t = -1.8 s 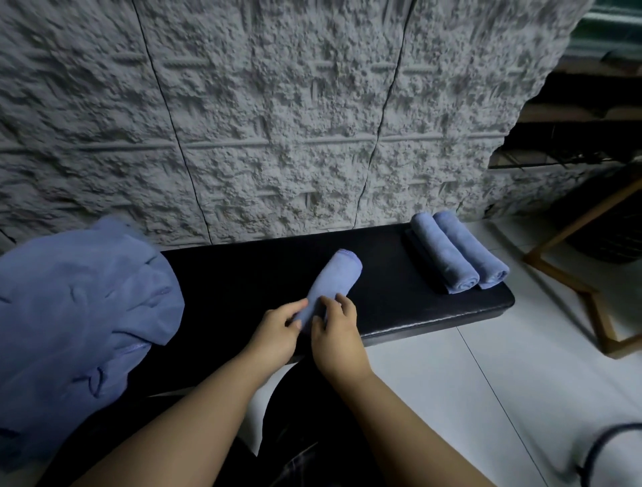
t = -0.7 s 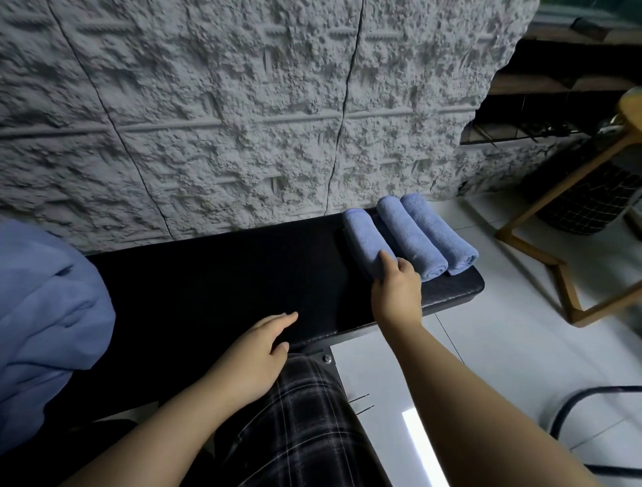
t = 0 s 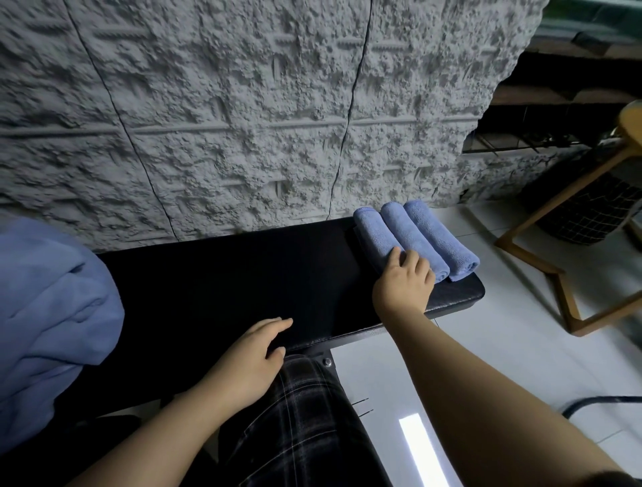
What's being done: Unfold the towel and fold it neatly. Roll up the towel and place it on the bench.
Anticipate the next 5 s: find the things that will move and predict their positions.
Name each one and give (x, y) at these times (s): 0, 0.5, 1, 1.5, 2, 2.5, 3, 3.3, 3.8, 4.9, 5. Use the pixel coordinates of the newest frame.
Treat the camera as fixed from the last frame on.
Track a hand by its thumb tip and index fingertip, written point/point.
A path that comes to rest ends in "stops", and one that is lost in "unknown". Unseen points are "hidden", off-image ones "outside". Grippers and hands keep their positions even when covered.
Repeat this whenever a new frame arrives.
rolled blue towel: (381, 242) (385, 258) stops
blue towel with printed logo: (55, 298) (55, 298) (55, 298) (36, 301) (89, 292) (78, 328) (182, 296) (202, 298) (202, 307) (187, 315) (195, 321)
left hand: (284, 342)/(293, 309) (235, 353)/(248, 321) (67, 398)/(28, 339) outside (28, 376)/(53, 347) (53, 443)/(30, 380) (8, 389)/outside outside outside outside outside
right hand: (391, 274)/(402, 246) (309, 297)/(306, 265) (249, 360)/(245, 322) (242, 382)/(232, 355) (34, 463)/(38, 396) (82, 403)/(16, 408) (145, 330)/(93, 362) (205, 306)/(170, 326) (267, 279)/(245, 318) (109, 368)/(134, 409) (65, 378)/(72, 410)

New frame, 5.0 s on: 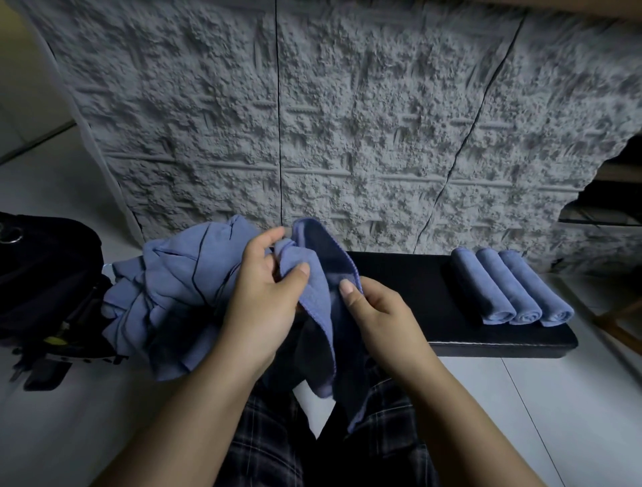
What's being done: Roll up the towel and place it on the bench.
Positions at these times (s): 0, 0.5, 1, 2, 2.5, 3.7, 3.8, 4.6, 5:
blue towel with printed logo: (321, 306) (346, 340) (340, 350) (334, 350) (323, 347) (325, 360) (325, 361) (354, 328) (366, 309)
left hand: (304, 260)/(289, 224) (341, 305)/(364, 280) (322, 297)/(327, 293) (349, 293)/(332, 286) (335, 273)/(321, 298) (345, 286)/(345, 283) (344, 285)/(342, 281) (322, 312)/(313, 286) (276, 285)/(252, 288)
right hand: (339, 280)/(328, 301) (345, 276)/(359, 304) (329, 309)/(320, 309) (341, 283)/(332, 287) (351, 283)/(353, 294) (347, 288)/(319, 275) (344, 287)/(316, 274) (452, 210)/(435, 215) (515, 198)/(499, 206)

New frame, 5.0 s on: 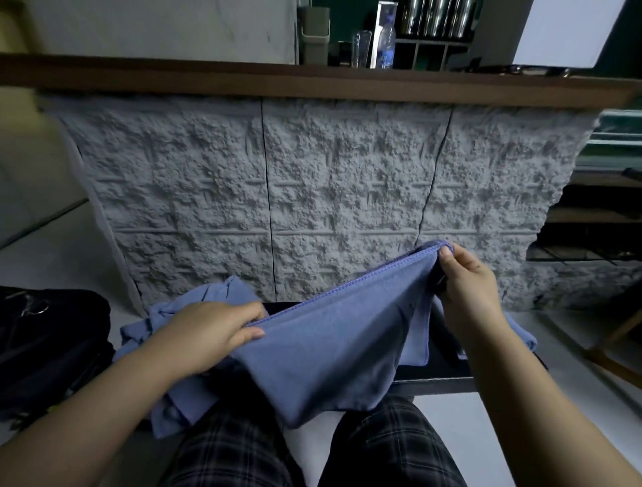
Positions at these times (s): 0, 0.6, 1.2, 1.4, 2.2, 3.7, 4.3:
blue towel with printed logo: (336, 341) (343, 340) (334, 339) (333, 354) (304, 379) (296, 329) (317, 353)
left hand: (265, 328)/(246, 331) (227, 287)/(222, 287) (222, 278)/(227, 288) (231, 286)/(233, 284) (319, 306)/(311, 301) (263, 289)/(268, 281) (277, 305)/(274, 308)
right hand: (440, 248)/(426, 254) (468, 258)/(451, 257) (457, 267)/(446, 288) (431, 287)/(442, 278) (311, 293)/(292, 293) (376, 269)/(374, 278) (377, 290)/(373, 298)

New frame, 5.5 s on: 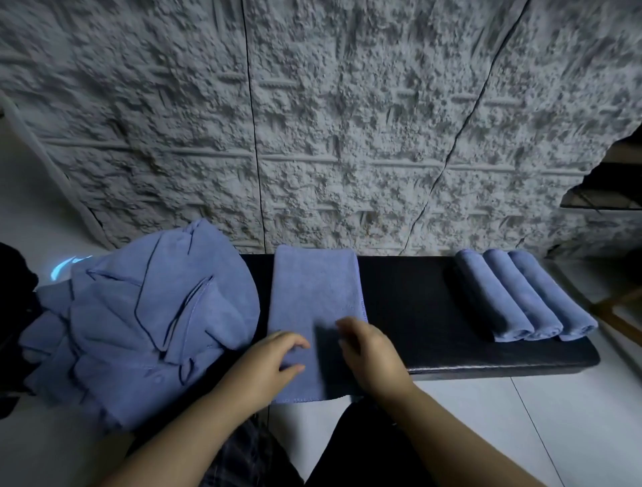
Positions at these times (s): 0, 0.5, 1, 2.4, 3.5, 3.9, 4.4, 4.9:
left hand: (301, 361)/(308, 343) (280, 383)/(301, 366) (290, 390)/(296, 375) (266, 356)/(268, 365) (274, 360)/(282, 349) (270, 356)/(275, 350) (273, 370)/(269, 364) (288, 385)/(283, 360)
right hand: (343, 340)/(335, 323) (331, 403)/(321, 366) (335, 382)/(329, 371) (363, 350)/(359, 352) (362, 382)/(356, 358) (365, 357)/(356, 352) (364, 345)/(364, 349) (354, 365)/(349, 354)

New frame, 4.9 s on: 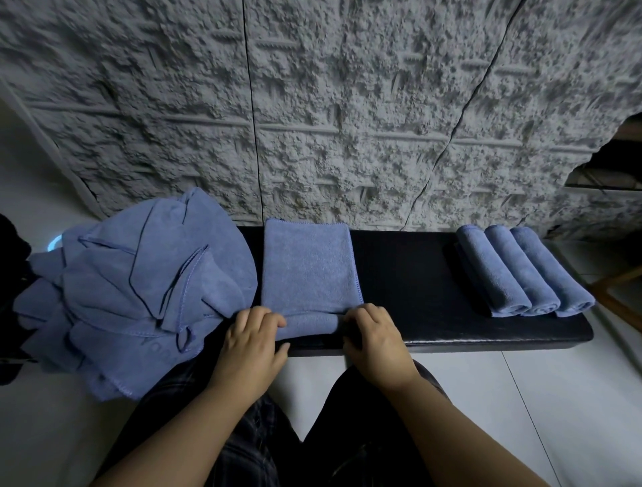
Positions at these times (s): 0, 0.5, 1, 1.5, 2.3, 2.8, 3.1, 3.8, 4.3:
blue towel with printed logo: (310, 282) (311, 279) (314, 290) (314, 288) (315, 286) (315, 298) stops
left hand: (285, 355)/(281, 330) (269, 331)/(276, 314) (268, 323)/(266, 322) (281, 341)/(300, 326) (281, 330)/(291, 309) (282, 323)/(286, 315) (278, 318)/(272, 314) (294, 344)/(288, 315) (276, 320)/(286, 300)
right hand: (351, 336)/(346, 326) (356, 325)/(346, 311) (358, 324)/(354, 321) (357, 335)/(339, 328) (340, 322)/(339, 312) (350, 319)/(353, 317) (354, 309)/(366, 319) (348, 338)/(346, 310) (345, 321)/(344, 309)

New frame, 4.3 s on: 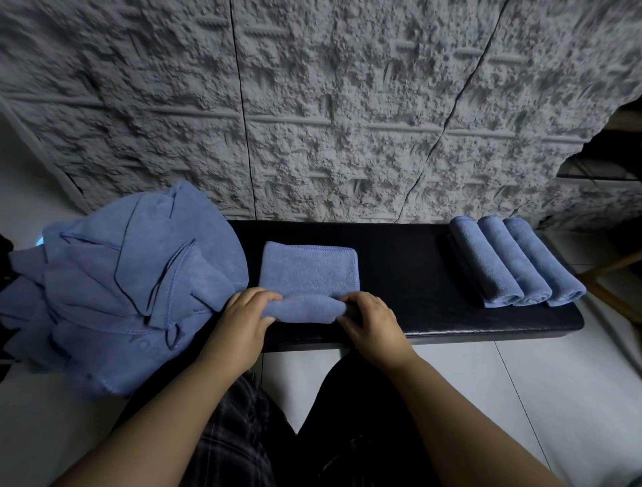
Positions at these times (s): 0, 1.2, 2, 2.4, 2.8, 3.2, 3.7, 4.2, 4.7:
blue towel with printed logo: (308, 288) (307, 305) (308, 302) (308, 316) (307, 315) (309, 310) (309, 308) (317, 297) (308, 295)
left hand: (269, 315)/(278, 295) (264, 322)/(278, 322) (272, 316)/(279, 296) (268, 316)/(277, 306) (264, 313)/(271, 303) (282, 328)/(286, 306) (282, 317)/(292, 286) (288, 289)/(320, 265) (303, 306)/(312, 274)
right hand: (338, 315)/(337, 303) (351, 318)/(334, 316) (339, 316)/(341, 298) (343, 316)/(345, 311) (352, 314)/(349, 309) (341, 324)/(344, 304) (344, 312)/(342, 293) (339, 288)/(331, 274) (319, 295)/(325, 281)

